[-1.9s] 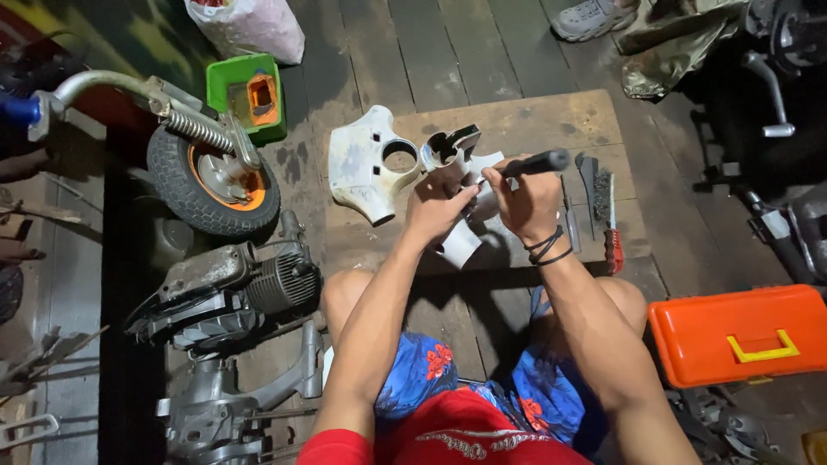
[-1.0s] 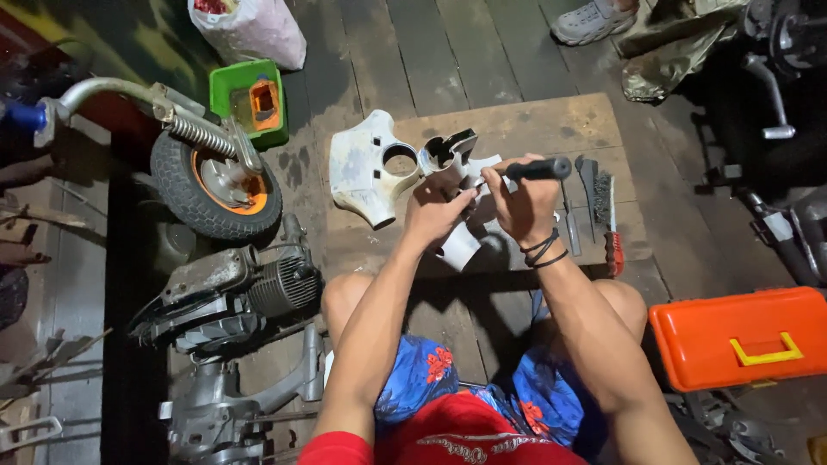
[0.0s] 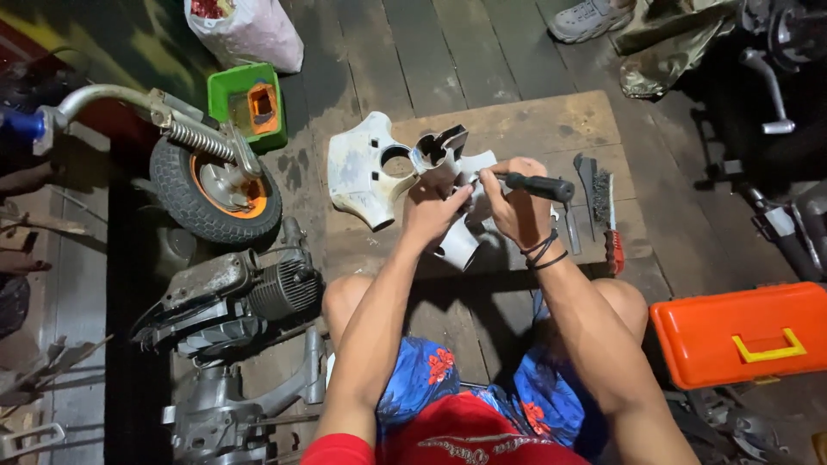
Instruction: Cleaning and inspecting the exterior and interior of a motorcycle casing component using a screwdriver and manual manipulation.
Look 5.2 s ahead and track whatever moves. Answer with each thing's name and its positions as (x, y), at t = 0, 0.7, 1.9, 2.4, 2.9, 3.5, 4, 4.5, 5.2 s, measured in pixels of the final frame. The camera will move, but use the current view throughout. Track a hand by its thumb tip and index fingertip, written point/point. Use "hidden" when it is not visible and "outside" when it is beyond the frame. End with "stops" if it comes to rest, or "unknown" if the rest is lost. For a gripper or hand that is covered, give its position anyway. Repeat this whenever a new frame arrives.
black-handled screwdriver: (526, 183) (540, 170) (512, 180) (527, 185) (522, 182) (524, 175) (520, 171) (524, 173) (526, 180)
right hand: (484, 170)/(489, 178) (499, 164)/(501, 175) (478, 173)/(483, 178) (484, 169)/(484, 174) stops

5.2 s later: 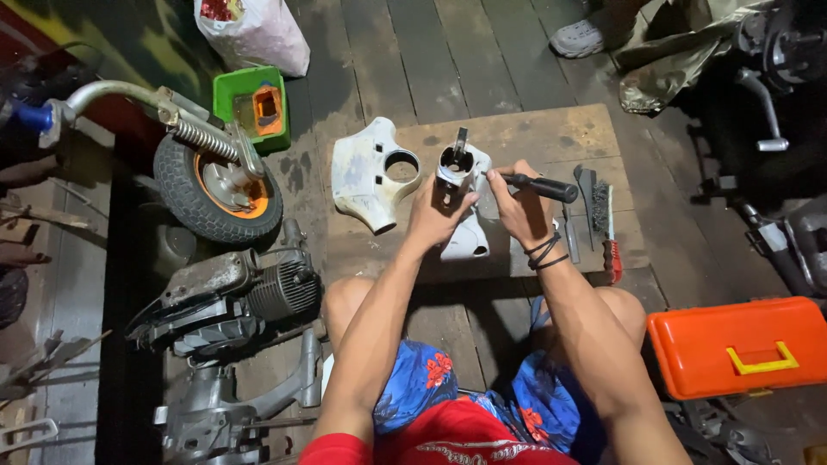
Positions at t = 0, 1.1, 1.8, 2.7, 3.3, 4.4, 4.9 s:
left hand: (480, 193)/(455, 178) (481, 196)/(458, 174) (482, 195)/(459, 171) (476, 197)/(452, 175) (473, 196)/(449, 178) (473, 191)/(451, 205) (471, 188)/(451, 197)

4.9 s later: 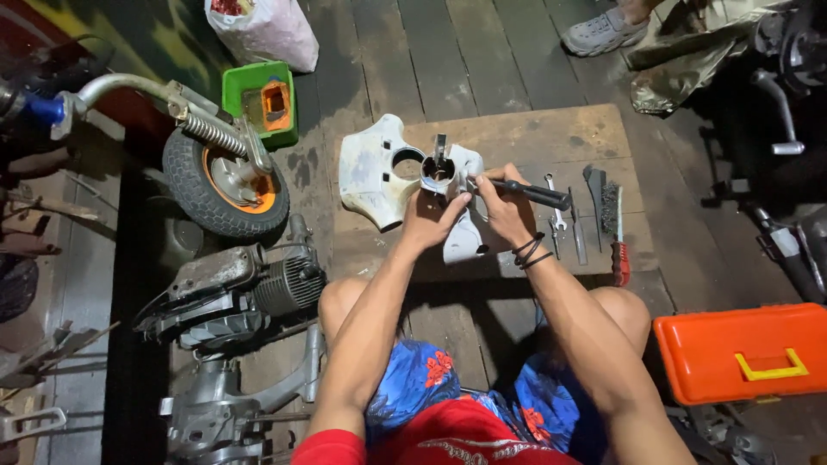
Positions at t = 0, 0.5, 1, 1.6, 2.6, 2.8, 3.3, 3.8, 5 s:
black-handled screwdriver: (519, 190) (520, 190) (526, 182) (526, 180) (538, 178) (537, 176) (537, 180) (533, 184) (529, 186)
left hand: (473, 187)/(453, 196) (467, 198)/(453, 190) (470, 199)/(455, 195) (470, 199)/(454, 180) (474, 201)/(458, 194) stops

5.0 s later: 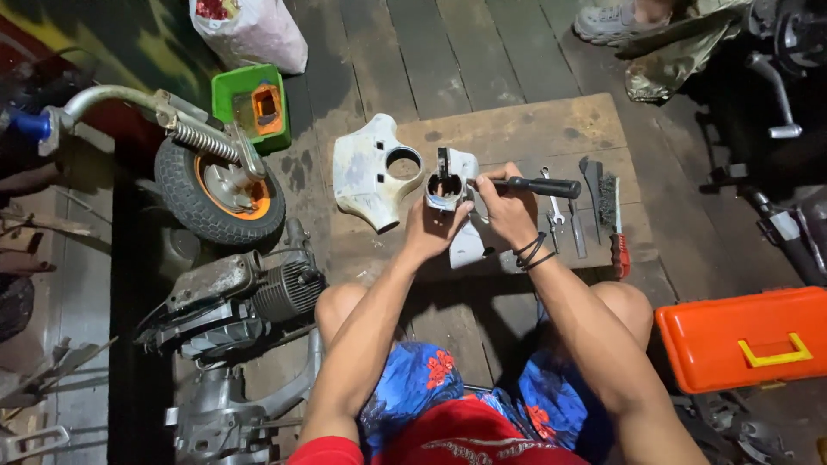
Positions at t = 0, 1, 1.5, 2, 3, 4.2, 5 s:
white motorcycle handlebar casing with tubular neck: (456, 205) (464, 196) (466, 195) (489, 182) (502, 181) (443, 215) (448, 235)
black-handled screwdriver: (525, 185) (566, 178) (613, 159) hidden hidden hidden (552, 236)
left hand: (472, 203)/(456, 193) (466, 190)/(457, 189) (466, 193)/(453, 190) (493, 175)/(478, 172) (511, 173)/(494, 174) (451, 218)/(449, 214) (451, 233)/(446, 239)
right hand: (479, 179)/(484, 186) (537, 141)/(540, 132) (580, 132)/(581, 121) (570, 181)/(576, 174) (651, 185)/(657, 181) (502, 265)/(502, 261) (551, 227)/(561, 227)

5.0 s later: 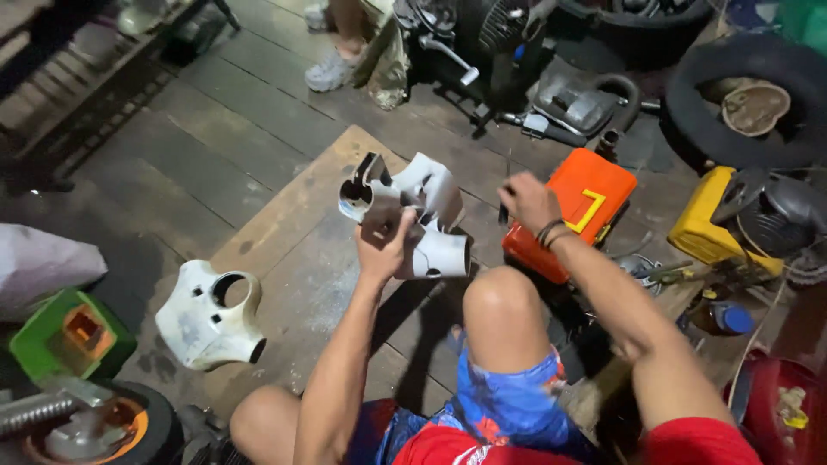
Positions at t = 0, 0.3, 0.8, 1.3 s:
white motorcycle handlebar casing with tubular neck: (411, 216) (400, 226) (385, 228) (399, 235)
black-handled screwdriver: (504, 200) (491, 161) (471, 225) (461, 221)
left hand: (414, 212)/(410, 220) (399, 218)/(385, 239) (394, 219)/(380, 220) (406, 230)/(389, 229)
right hand: (502, 191)/(510, 189) (485, 164)/(491, 160) (459, 218)/(465, 211) (455, 228)/(463, 225)

